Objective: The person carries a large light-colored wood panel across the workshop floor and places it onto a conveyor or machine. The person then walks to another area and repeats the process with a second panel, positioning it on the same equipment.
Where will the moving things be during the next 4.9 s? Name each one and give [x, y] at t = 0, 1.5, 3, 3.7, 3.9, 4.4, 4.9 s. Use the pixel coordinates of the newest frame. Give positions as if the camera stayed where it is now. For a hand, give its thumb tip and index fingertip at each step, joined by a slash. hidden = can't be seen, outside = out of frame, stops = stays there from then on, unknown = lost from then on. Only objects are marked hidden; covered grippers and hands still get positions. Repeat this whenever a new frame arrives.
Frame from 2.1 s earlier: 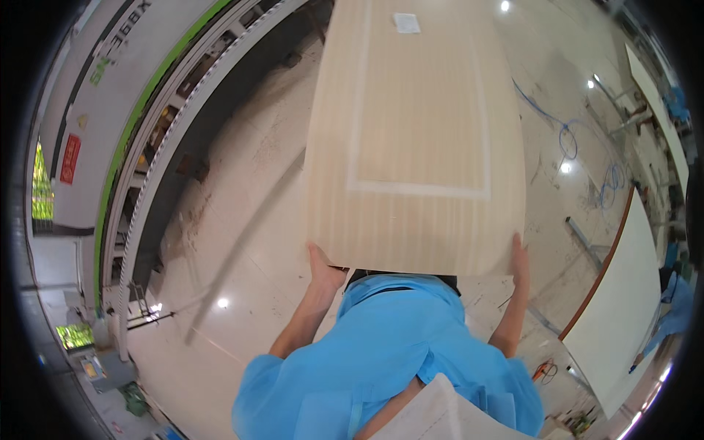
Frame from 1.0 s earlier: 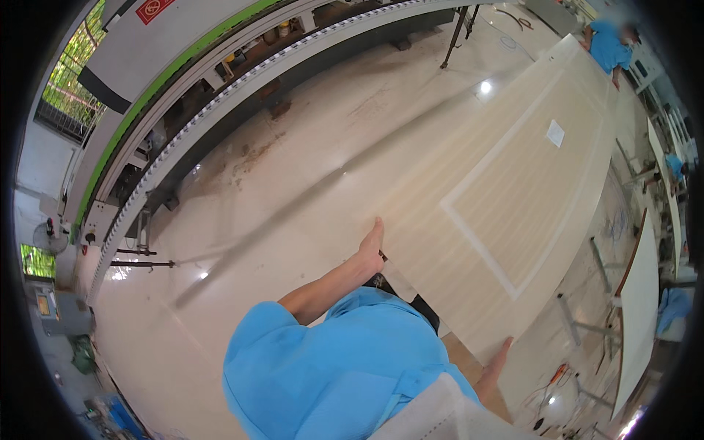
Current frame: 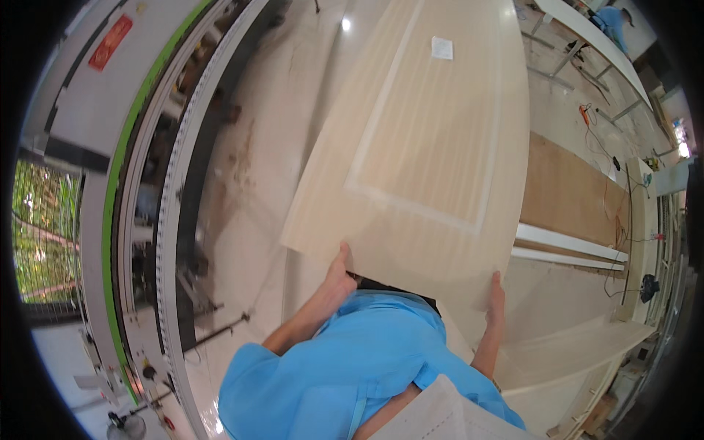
large light wood door panel: [431, 88] outside outside outside outside outside outside
left hand: [342, 243]/[357, 244] outside [169, 434]/[174, 434] [169, 429]/[172, 429] [163, 418]/[166, 418] [161, 410]/[165, 410] [160, 416]/[161, 414]
right hand: [499, 274]/[488, 279] outside outside outside outside outside [163, 419]/[164, 414]

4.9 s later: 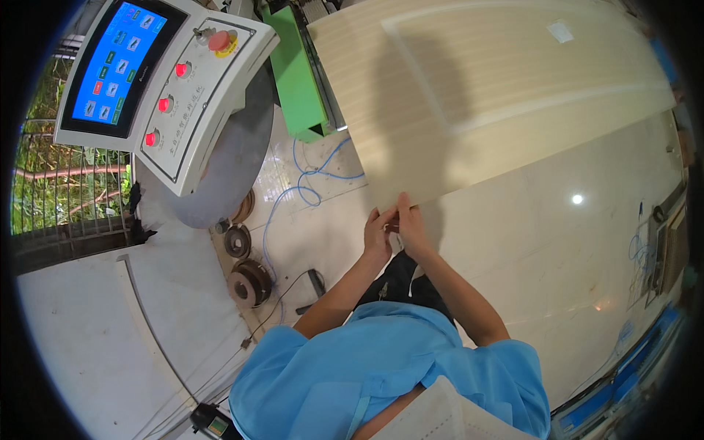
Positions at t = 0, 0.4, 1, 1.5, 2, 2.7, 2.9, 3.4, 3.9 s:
large light wood door panel: [528, 60] [514, 44] [477, 34] [457, 27] [463, 29] [463, 28] [465, 28] [465, 27] [472, 34]
left hand: [392, 209]/[390, 207] [389, 196]/[390, 205] [389, 199]/[413, 212] [370, 177]/[393, 193] [378, 178]/[405, 187] [391, 176]/[418, 187] stops
right hand: [408, 195]/[395, 202] [420, 157]/[426, 165] outside outside outside outside outside outside outside

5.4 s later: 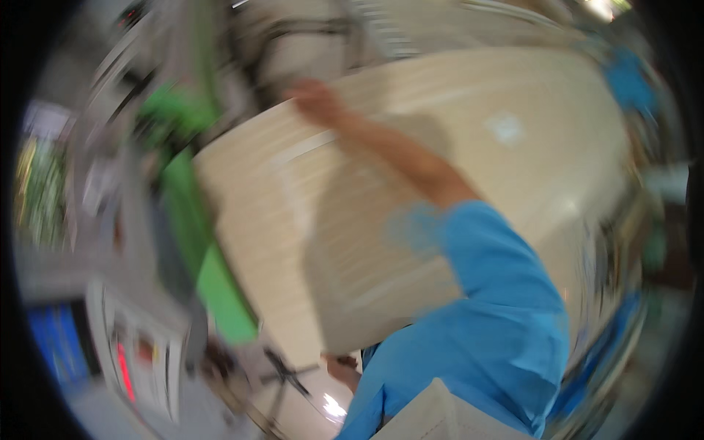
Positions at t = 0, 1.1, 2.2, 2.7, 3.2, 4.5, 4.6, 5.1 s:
large light wood door panel: [462, 165] [403, 177] [399, 172] [398, 165] [393, 159] [372, 134] [365, 122] [387, 83]
left hand: [321, 351]/[340, 350] [321, 348]/[352, 346] [317, 345]/[347, 347] [314, 341]/[344, 344] [312, 335]/[341, 339] [293, 301]/[325, 306] [289, 293]/[322, 299] [282, 248]/[305, 251]
right hand: [293, 104]/[289, 98] [304, 78]/[324, 78] [308, 75]/[323, 75] [307, 70]/[323, 68] [308, 64]/[322, 63] [300, 40]/[312, 38] [297, 35]/[309, 33] [287, 85]/[281, 66]

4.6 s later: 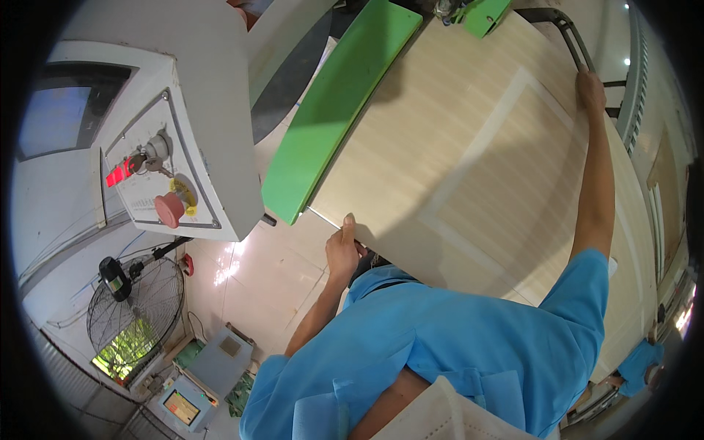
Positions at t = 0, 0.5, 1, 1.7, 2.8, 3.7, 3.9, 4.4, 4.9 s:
large light wood door panel: [544, 203] [578, 192] [627, 79] [627, 79] [627, 79] [627, 79] [627, 79] [627, 79] [689, 227]
left hand: [348, 216]/[361, 243] [390, 189]/[398, 205] [382, 291]/[379, 294] [407, 314]/[399, 312] [536, 360]/[532, 356] [612, 280]/[607, 283] [638, 272]/[634, 274] [661, 263]/[656, 261] [669, 258]/[662, 260]
right hand: [583, 67]/[586, 75] [540, 88]/[553, 71] [444, 255]/[457, 238] [444, 336]/[447, 328] [474, 360]/[473, 358] [616, 309]/[612, 306] [622, 299]/[617, 296] [635, 295]/[632, 290] [653, 295]/[651, 291]

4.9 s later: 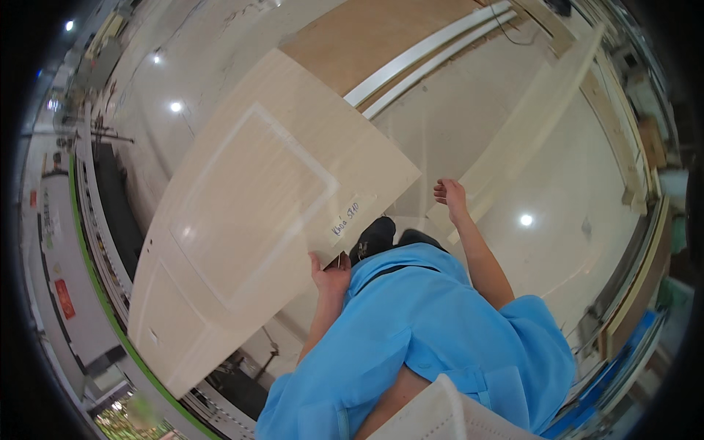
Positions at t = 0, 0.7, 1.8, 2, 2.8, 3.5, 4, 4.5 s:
large light wood door panel: [220, 247] [209, 204] [175, 189] [164, 171] [146, 159] [139, 160] [146, 160] [81, 137]
left hand: [309, 253]/[328, 247] [323, 231]/[337, 217] [325, 146]/[320, 134] [285, 113]/[285, 103] [264, 68]/[265, 80] [272, 42]/[273, 55] [266, 23]/[264, 33] [177, 74]/[182, 70]
right hand: [445, 178]/[438, 182] [387, 153]/[391, 170] [418, 30]/[423, 33] [378, 24]/[384, 28] [287, 3]/[291, 5] [221, 18]/[224, 19] [204, 19]/[208, 19] [198, 24]/[202, 25]

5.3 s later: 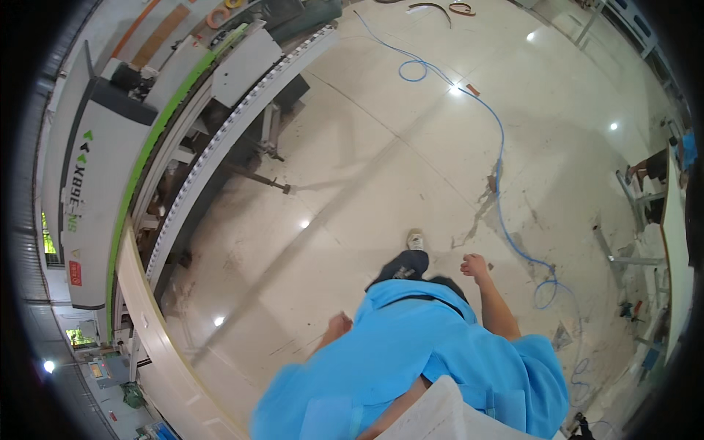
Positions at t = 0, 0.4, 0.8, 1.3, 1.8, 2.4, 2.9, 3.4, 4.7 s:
clear plastic water bottle: hidden hidden hidden [247, 33] [247, 33] [248, 35] [224, 17] [218, 39] [246, 34]
left hand: [339, 308]/[345, 311] [368, 120]/[369, 123] [394, 68]/[396, 74] [367, 6]/[369, 10] [332, 29]/[333, 32] [332, 33]/[337, 36] [334, 17]/[338, 18] [321, 10]/[322, 13] [344, 2]/[347, 4]
right hand: [465, 258]/[463, 260] [483, 210]/[483, 214] [480, 101]/[479, 105] [408, 26]/[409, 30] [387, 17]/[390, 18] [262, 47]/[257, 47] [241, 26]/[238, 33] [223, 55]/[227, 59] [256, 46]/[247, 49]

